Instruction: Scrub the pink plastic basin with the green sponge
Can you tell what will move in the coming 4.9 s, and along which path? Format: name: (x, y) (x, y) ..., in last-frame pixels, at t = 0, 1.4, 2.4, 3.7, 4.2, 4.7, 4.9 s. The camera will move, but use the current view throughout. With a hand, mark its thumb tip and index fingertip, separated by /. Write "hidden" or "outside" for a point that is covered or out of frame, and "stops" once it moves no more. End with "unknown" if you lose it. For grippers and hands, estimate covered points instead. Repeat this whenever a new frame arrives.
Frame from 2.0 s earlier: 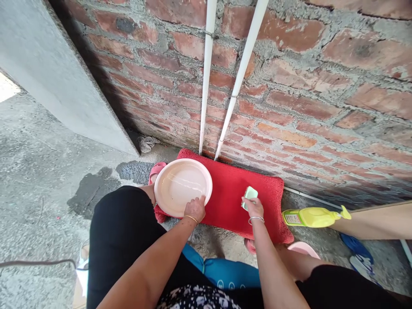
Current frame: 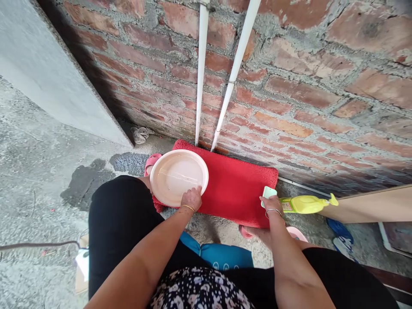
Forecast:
light green scrubbing sponge: (268, 196) (262, 207) (224, 207) (226, 202) (236, 204) (237, 199) (217, 199)
right hand: (261, 196)/(268, 198) (253, 207)/(259, 211) (220, 215)/(226, 210) (221, 210)/(226, 207) (231, 213)/(239, 207) (231, 207)/(238, 203) (215, 209)/(220, 201)

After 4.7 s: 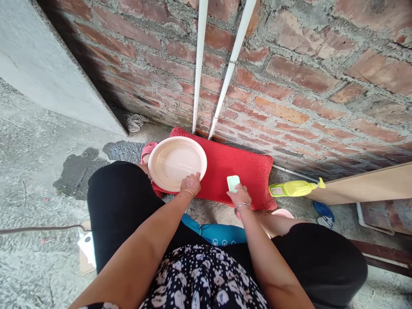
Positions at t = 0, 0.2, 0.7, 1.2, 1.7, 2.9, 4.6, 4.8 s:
light green scrubbing sponge: (234, 185) (214, 185) (259, 198) (240, 189) (222, 181) (217, 172) (252, 179) (227, 168)
right hand: (228, 192)/(235, 188) (213, 194)/(217, 187) (250, 201)/(259, 200) unknown

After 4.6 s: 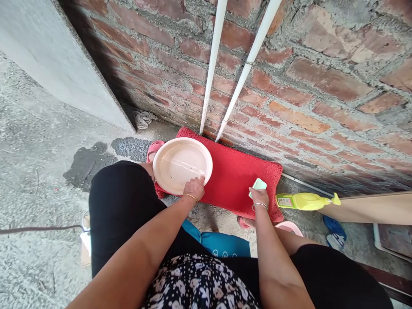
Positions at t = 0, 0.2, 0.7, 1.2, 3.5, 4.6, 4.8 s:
light green scrubbing sponge: (258, 187) (233, 174) (239, 174) (251, 179) (252, 180) (261, 195) (230, 187)
right hand: (250, 188)/(255, 191) (227, 177)/(233, 177) (232, 179)/(239, 178) (244, 181)/(249, 183) (245, 183)/(249, 185) (253, 196)/(257, 199) (224, 193)/(231, 192)

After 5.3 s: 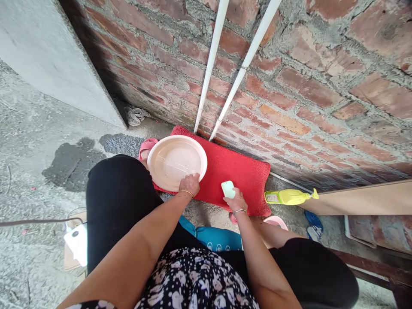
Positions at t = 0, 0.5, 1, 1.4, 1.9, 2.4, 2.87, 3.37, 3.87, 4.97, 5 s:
light green scrubbing sponge: (229, 191) (241, 192) (207, 181) (239, 195) (203, 190) (231, 199) (222, 180) (225, 175) (236, 172) (247, 171) (242, 169)
right hand: (225, 197)/(233, 190) (234, 194)/(244, 194) (201, 186)/(208, 181) (231, 195)/(240, 195) (196, 197)/(205, 193) (225, 202)/(232, 202) (215, 183)/(221, 183) (220, 178)/(227, 176) (225, 171)/(232, 171) (240, 171)/(246, 172) (236, 169)/(242, 170)

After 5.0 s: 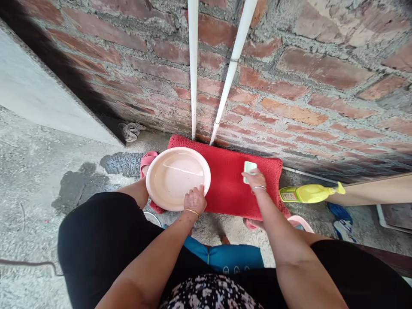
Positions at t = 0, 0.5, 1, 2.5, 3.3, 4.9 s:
light green scrubbing sponge: (250, 172) (223, 172) (264, 188) (214, 184) (252, 196) (232, 206)
right hand: (243, 173)/(250, 173) (218, 177)/(224, 173) (256, 188)/(262, 189) (208, 193)/(214, 187) (244, 199)/(251, 199) (230, 218)/(234, 210)

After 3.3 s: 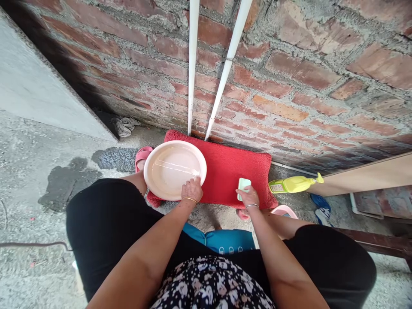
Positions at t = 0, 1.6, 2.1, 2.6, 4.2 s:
light green scrubbing sponge: (244, 187) (226, 197) (261, 209) hidden (258, 183)
right hand: (237, 189)/(244, 189) (224, 207)/(228, 200) (257, 208)/(262, 210) unknown

